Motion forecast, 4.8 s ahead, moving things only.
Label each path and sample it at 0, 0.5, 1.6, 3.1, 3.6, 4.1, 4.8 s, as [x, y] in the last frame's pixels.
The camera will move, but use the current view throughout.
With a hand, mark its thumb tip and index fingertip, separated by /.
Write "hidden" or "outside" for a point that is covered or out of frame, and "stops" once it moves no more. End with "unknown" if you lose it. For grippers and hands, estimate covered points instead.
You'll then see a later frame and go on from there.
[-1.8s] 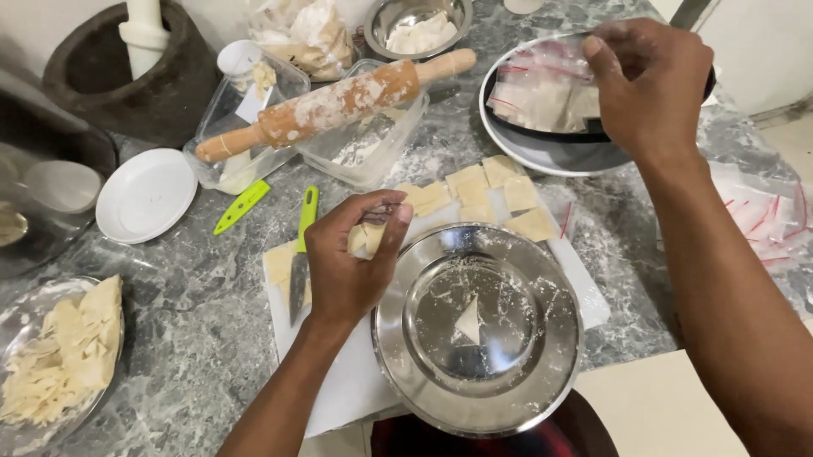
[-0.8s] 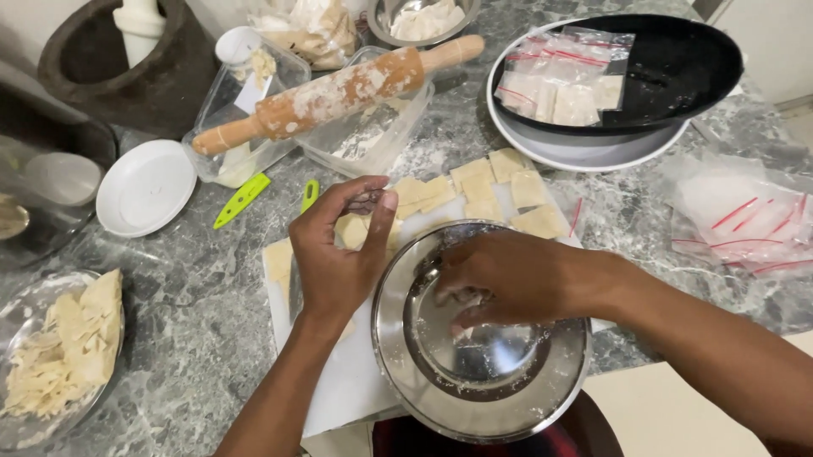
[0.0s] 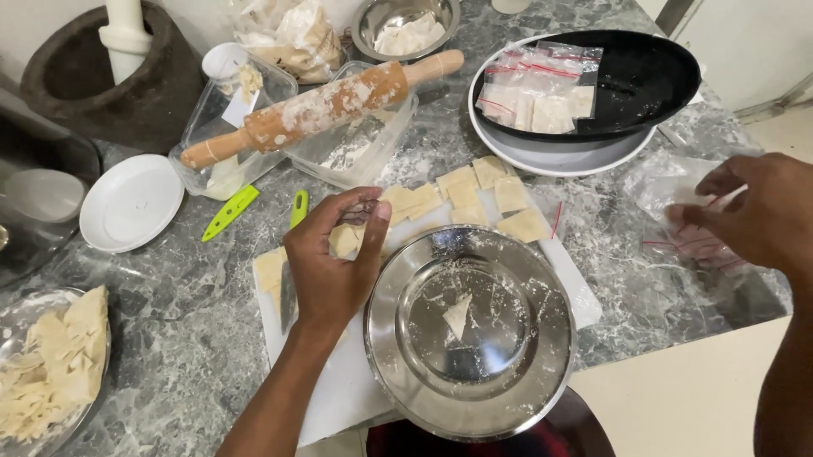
small clear zip bag with red strip: hidden [745, 193] [402, 199] [398, 226] stops
left hand: [383, 207]/[380, 193] [391, 216]/[384, 194] [433, 243]/[372, 172] [384, 208]/[355, 165] [341, 191]/[293, 148] [338, 198]/[323, 171] [398, 259]/[408, 242]
right hand: [669, 212]/[709, 193] [725, 158]/[749, 142] [397, 182]/[401, 187] unknown

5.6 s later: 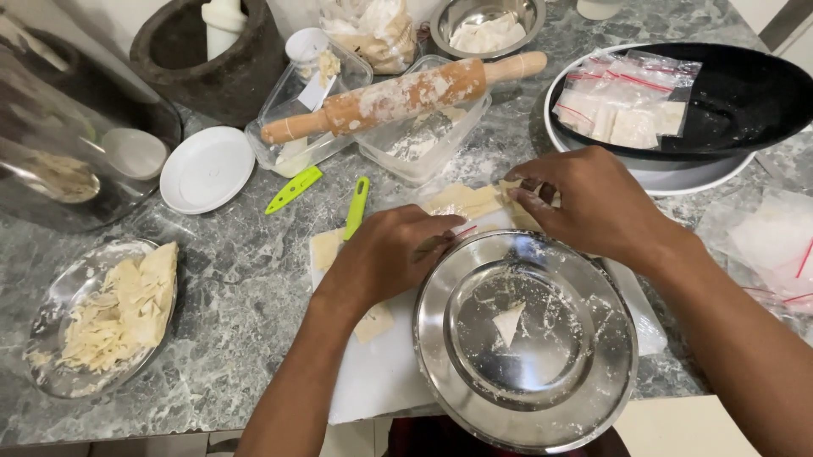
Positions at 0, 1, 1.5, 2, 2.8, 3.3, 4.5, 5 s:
small clear zip bag with red strip: [457, 218] [460, 221] [461, 195] [467, 219] [459, 205] [459, 211] [476, 209] [482, 228]
left hand: [453, 249]/[463, 224] [451, 245]/[470, 214] [443, 214]/[439, 178] [461, 222]/[462, 186] [458, 208]/[467, 208] [468, 225]/[467, 212] [458, 232]/[458, 235] [493, 250]/[496, 201]
right hand: [510, 198]/[509, 180] [506, 201]/[500, 184] [459, 253]/[469, 147] [467, 237]/[470, 192] [469, 217]/[462, 214] [465, 233]/[462, 220] [494, 216]/[509, 214] [482, 243]/[497, 248]

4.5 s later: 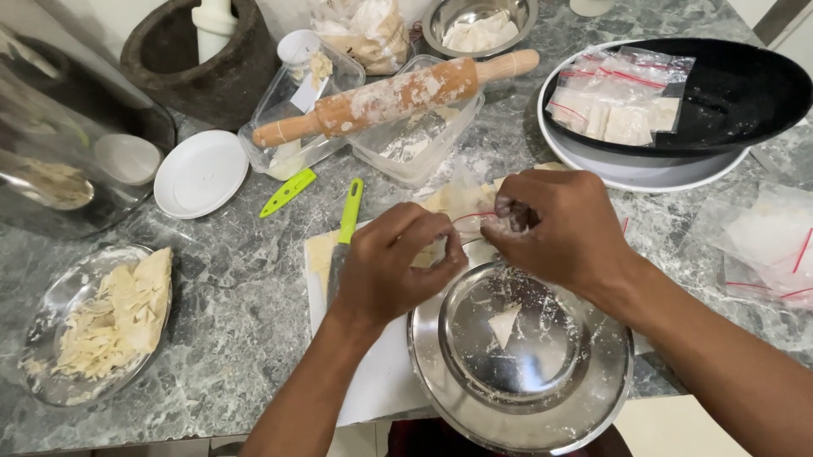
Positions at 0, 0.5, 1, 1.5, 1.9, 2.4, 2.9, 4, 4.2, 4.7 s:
triangular folded dough piece: [503, 325] [503, 325] [503, 325] [504, 328] [496, 318] [476, 227] [478, 232] [497, 305] [497, 308] [504, 188]
small clear zip bag with red strip: [470, 209] [475, 229] [444, 229] [425, 212] [429, 226] [432, 230] [419, 225] [471, 276] [468, 291] [459, 233]
left hand: [451, 234]/[451, 236] [487, 251]/[487, 202] [460, 232]/[442, 193] [446, 207]/[450, 196] [468, 226]/[466, 200] [467, 231]/[457, 172] [465, 233]/[442, 160] [453, 327]/[486, 222] [444, 344]/[487, 224] [485, 279]/[446, 173]
right hand: [487, 217]/[503, 214] [475, 244]/[491, 249] [504, 239]/[509, 240] [513, 344]/[495, 315] [508, 326]/[481, 308] [481, 242]/[480, 225] [503, 240]/[498, 236] [503, 312]/[464, 298] [505, 316]/[463, 301] [509, 194]/[506, 186]

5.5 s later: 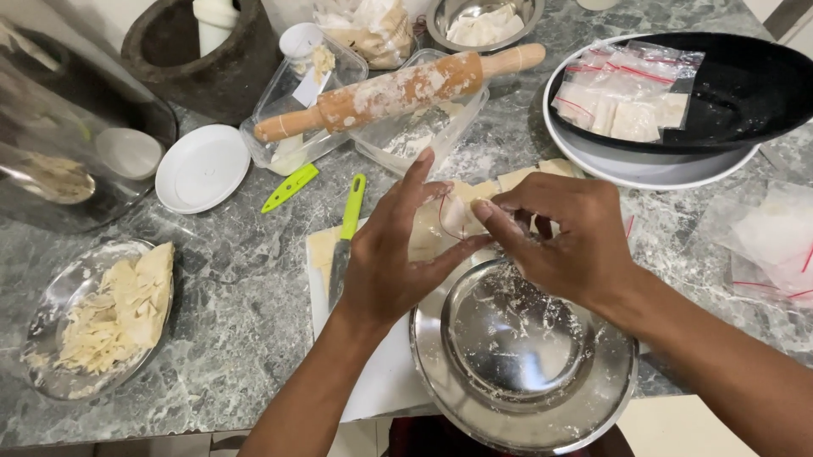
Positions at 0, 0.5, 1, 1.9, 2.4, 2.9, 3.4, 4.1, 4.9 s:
round steel plate: [523, 343] [523, 343] [523, 343] [523, 343] [517, 345] [532, 332] outside [517, 195] [550, 314]
triangular folded dough piece: [457, 216] [441, 223] hidden hidden hidden hidden hidden hidden hidden
small clear zip bag with red strip: [442, 218] [442, 217] [465, 222] [659, 81] [634, 82] stops
left hand: [487, 239]/[423, 174] [487, 245]/[435, 158] [464, 213]/[462, 208] [419, 186]/[421, 173] [404, 181]/[402, 165] [383, 171]/[388, 160] [351, 162]/[353, 152] [282, 151]/[271, 135] [413, 115]/[405, 80]
right hand: [477, 209]/[484, 214] [462, 234]/[467, 226] [475, 222]/[469, 218] [693, 45]/[721, 95] [593, 292]/[587, 302] [629, 285]/[621, 302] outside [639, 161]/[639, 196] [643, 275]/[637, 283]

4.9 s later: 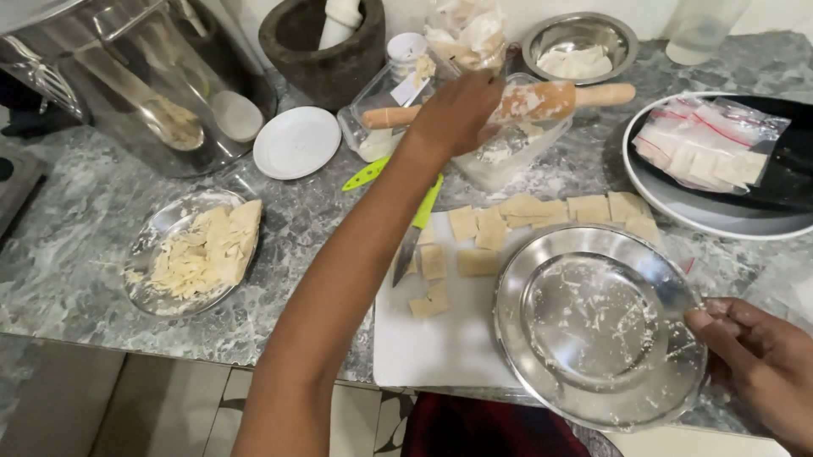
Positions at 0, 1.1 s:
floury wooden rolling pin: [502, 105] [311, 264]
left hand: [496, 127]/[496, 95] [323, 283]/[286, 263]
right hand: [693, 313]/[685, 320] [707, 331]/[708, 341]

